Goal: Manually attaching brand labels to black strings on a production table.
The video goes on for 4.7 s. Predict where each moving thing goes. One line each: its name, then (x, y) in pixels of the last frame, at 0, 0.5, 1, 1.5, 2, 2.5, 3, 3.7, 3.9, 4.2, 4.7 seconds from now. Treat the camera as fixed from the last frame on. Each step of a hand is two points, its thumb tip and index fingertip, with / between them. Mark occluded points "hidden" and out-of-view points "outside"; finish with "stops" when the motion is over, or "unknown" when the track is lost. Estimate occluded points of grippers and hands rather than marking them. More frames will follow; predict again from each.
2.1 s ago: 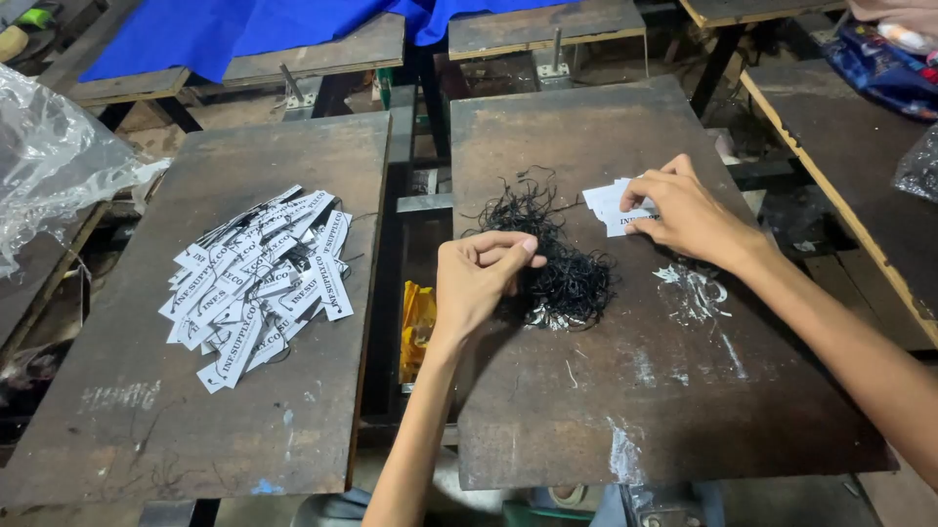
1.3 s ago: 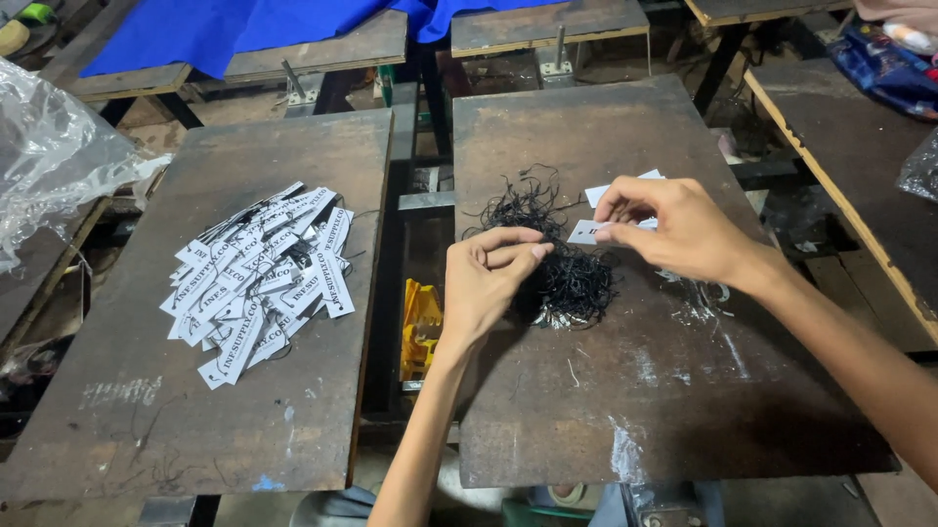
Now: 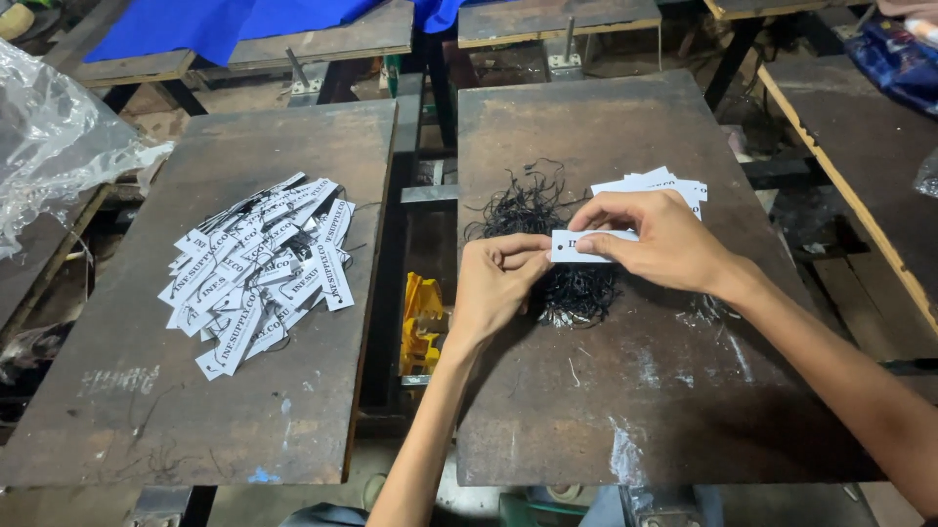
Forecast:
white printed brand tag: (596, 246) (594, 241) (592, 234) (592, 232) (593, 253) (584, 259) (539, 200) (523, 194) (536, 216) (543, 226) (502, 213)
thin black string: (553, 253) (559, 244) (558, 239) (555, 242) (573, 210) (589, 187) (549, 201) (530, 219) (547, 206) (549, 214) (485, 238)
left hand: (548, 258)/(556, 241) (540, 259)/(554, 239) (546, 248)/(550, 235) (547, 251)/(551, 239) (540, 255)/(546, 252) (531, 256)/(534, 264) (498, 218)/(501, 213) (485, 205)/(486, 202) (492, 217)/(495, 212) (495, 228)/(498, 222) (462, 230)/(463, 223)
right hand: (577, 243)/(572, 231) (579, 235)/(568, 225) (570, 234)/(554, 218) (566, 236)/(557, 234) (618, 169)/(619, 169) (647, 138)/(648, 141) (610, 212)/(607, 203) (587, 221)/(580, 220) (600, 184)/(594, 181) (604, 176)/(602, 170) (560, 246)/(566, 237)

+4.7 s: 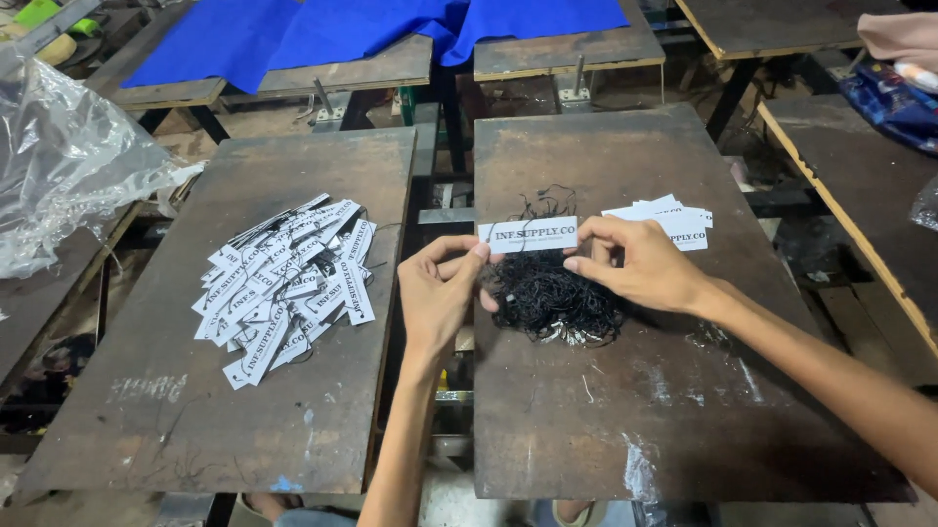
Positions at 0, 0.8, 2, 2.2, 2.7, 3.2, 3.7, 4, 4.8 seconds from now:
white printed brand tag: (528, 234) (257, 285) stops
thin black string: (506, 258) (223, 301) hidden hidden hidden hidden hidden hidden hidden
thin black string: hidden hidden (591, 222) (586, 220) (602, 240) (601, 233) (558, 211) (545, 236) (549, 255)
left hand: (485, 250)/(485, 244) (223, 310)/(228, 309) (454, 308)/(454, 308) (506, 288)/(505, 282) (609, 243)/(616, 221) (597, 236)/(602, 237) (553, 209)/(555, 204) (545, 235)/(549, 226) (546, 252)/(550, 249)
right hand: (575, 267)/(580, 258) (616, 224)/(618, 236) (605, 204)/(602, 208) (615, 204)/(602, 203) (609, 237)/(617, 214) (616, 235)/(616, 212) (543, 287)/(555, 283) (657, 236)/(654, 226) (670, 232)/(669, 232)

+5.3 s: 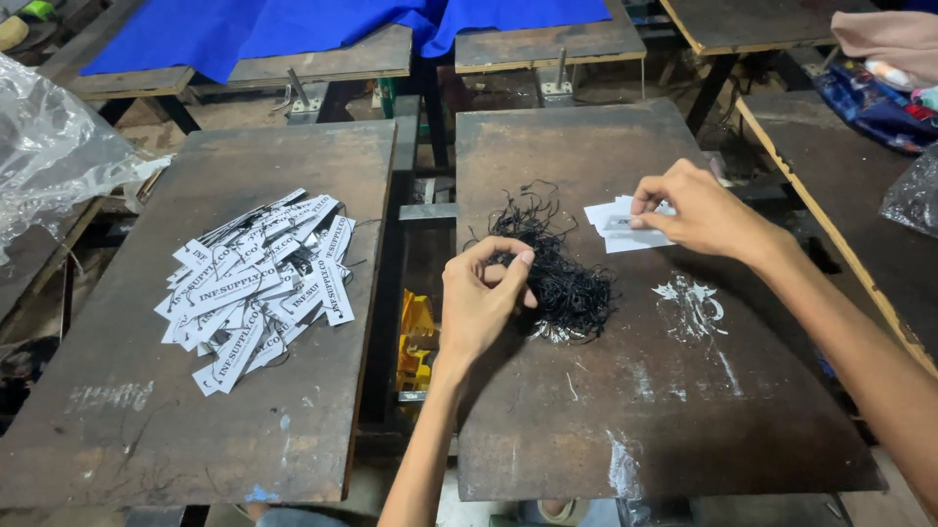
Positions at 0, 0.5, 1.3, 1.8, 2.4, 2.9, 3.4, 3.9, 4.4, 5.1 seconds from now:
white printed brand tag: (642, 222) (595, 259) (582, 268) (568, 275) (567, 278) (567, 275) (531, 235) (517, 229) (540, 275) (396, 258)
thin black string: (531, 258) (545, 263) (546, 265) (539, 266) (574, 206) (592, 186) (547, 233) (531, 256) (549, 251) (352, 273)
left hand: (530, 257)/(536, 254) (538, 265)/(547, 260) (535, 269)/(545, 264) (531, 269)/(544, 265) (522, 265)/(528, 261) (519, 270)/(528, 273) (489, 243)/(503, 243) (481, 238)/(488, 232) (485, 250)/(497, 247) (358, 268)/(362, 272)
right hand: (646, 225)/(646, 221) (587, 252)/(582, 248) (569, 261)/(567, 257) (548, 263)/(544, 262) (624, 155)/(626, 143) (664, 105)/(670, 106) (620, 224)/(618, 220) (592, 292)/(586, 288) (628, 203)/(626, 202) (578, 267)/(569, 264)

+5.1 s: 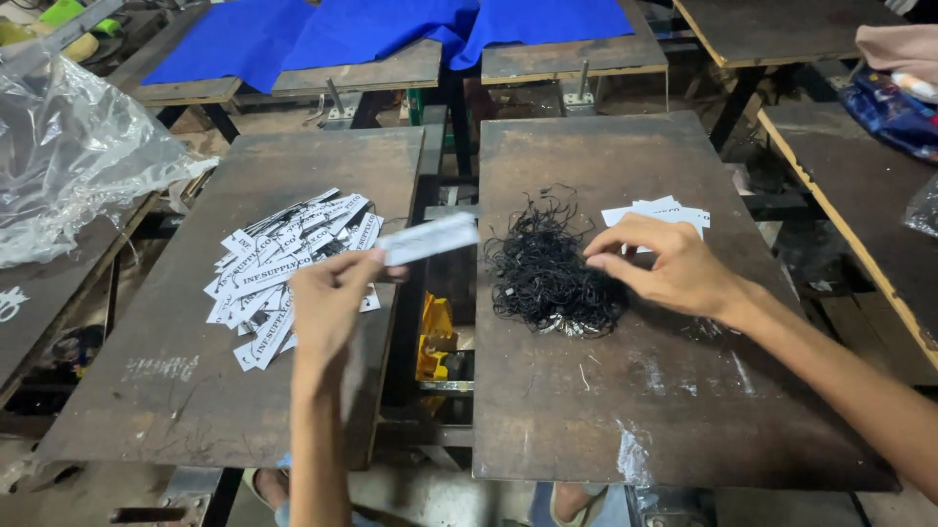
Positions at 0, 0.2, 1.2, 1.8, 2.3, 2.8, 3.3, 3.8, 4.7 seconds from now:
white printed brand tag: (428, 239) (327, 243) (272, 245) stops
white printed brand tag: hidden hidden hidden hidden hidden (638, 220) (639, 221) (652, 216) (605, 232)
thin black string: (384, 259) (295, 263) hidden hidden hidden hidden hidden hidden hidden
thin black string: hidden hidden (584, 228) (571, 207) (587, 226) (576, 188) (545, 186) (543, 212) (567, 237)
left hand: (390, 254)/(392, 259) (298, 259)/(305, 261) (400, 273)/(403, 278) (523, 237)/(514, 209) (586, 235)/(591, 216) (569, 205)/(574, 192) (532, 188)/(535, 173) (542, 218)/(543, 210) (571, 238)/(575, 229)
right hand: (595, 261)/(586, 258) (614, 244)/(610, 239) (599, 231)/(596, 228) (597, 190)/(590, 192) (590, 213)/(594, 197) (624, 233)/(619, 217) (627, 229)/(627, 233) (625, 208)/(626, 209) (585, 217)/(573, 211)

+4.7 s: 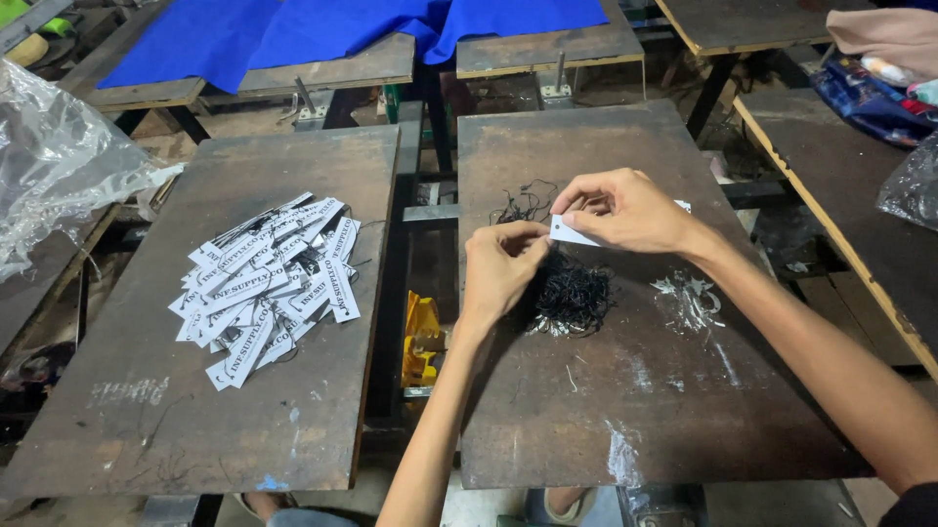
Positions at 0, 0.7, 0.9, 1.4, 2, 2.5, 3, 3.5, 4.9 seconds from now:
white printed brand tag: (586, 231) (580, 233) (581, 232) (567, 240) (560, 232) (547, 224) (546, 215) (536, 230) (232, 271)
thin black string: (548, 237) (550, 231) (548, 232) (551, 212) (586, 177) (541, 211) (554, 243) (550, 234) (218, 311)
left hand: (552, 238)/(556, 228) (549, 234)/(559, 229) (545, 231)/(554, 226) (525, 243)/(528, 253) (517, 231)/(520, 245) (502, 225)/(510, 233) (506, 226)/(510, 222) (505, 253)/(507, 243) (199, 325)/(214, 309)
right hand: (565, 216)/(553, 210) (559, 223)/(550, 217) (557, 232)/(546, 221) (578, 189)/(577, 185) (662, 119)/(668, 127) (643, 226)/(638, 217) (625, 257)/(617, 255) (614, 219)/(603, 217) (641, 222)/(640, 218)

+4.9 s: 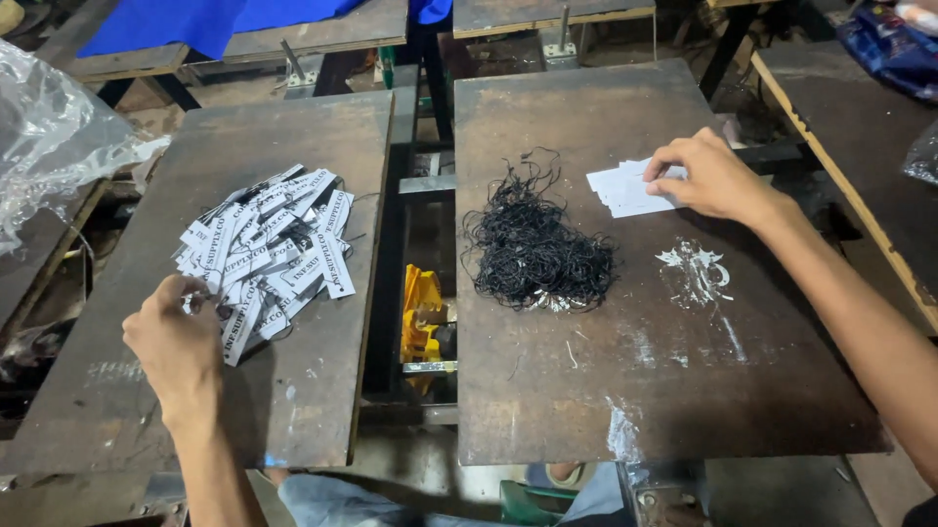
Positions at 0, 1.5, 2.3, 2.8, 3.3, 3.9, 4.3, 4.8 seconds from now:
small stack of white tags: (633, 187) (637, 183) (618, 182) (600, 172) (585, 173) (585, 172) (588, 166) (581, 161)
left hand: (191, 305)/(204, 288) (572, 183)/(587, 163) (607, 199)/(605, 159) (578, 187)/(581, 169) (604, 187)/(592, 158) (606, 187)/(593, 164) (597, 189)/(587, 177) (600, 194)/(586, 185)
right hand: (648, 191)/(647, 188) (649, 214)/(652, 195) (631, 193)/(630, 174) (620, 192)/(630, 164) (609, 183)/(610, 166) (617, 170)/(618, 157) stops

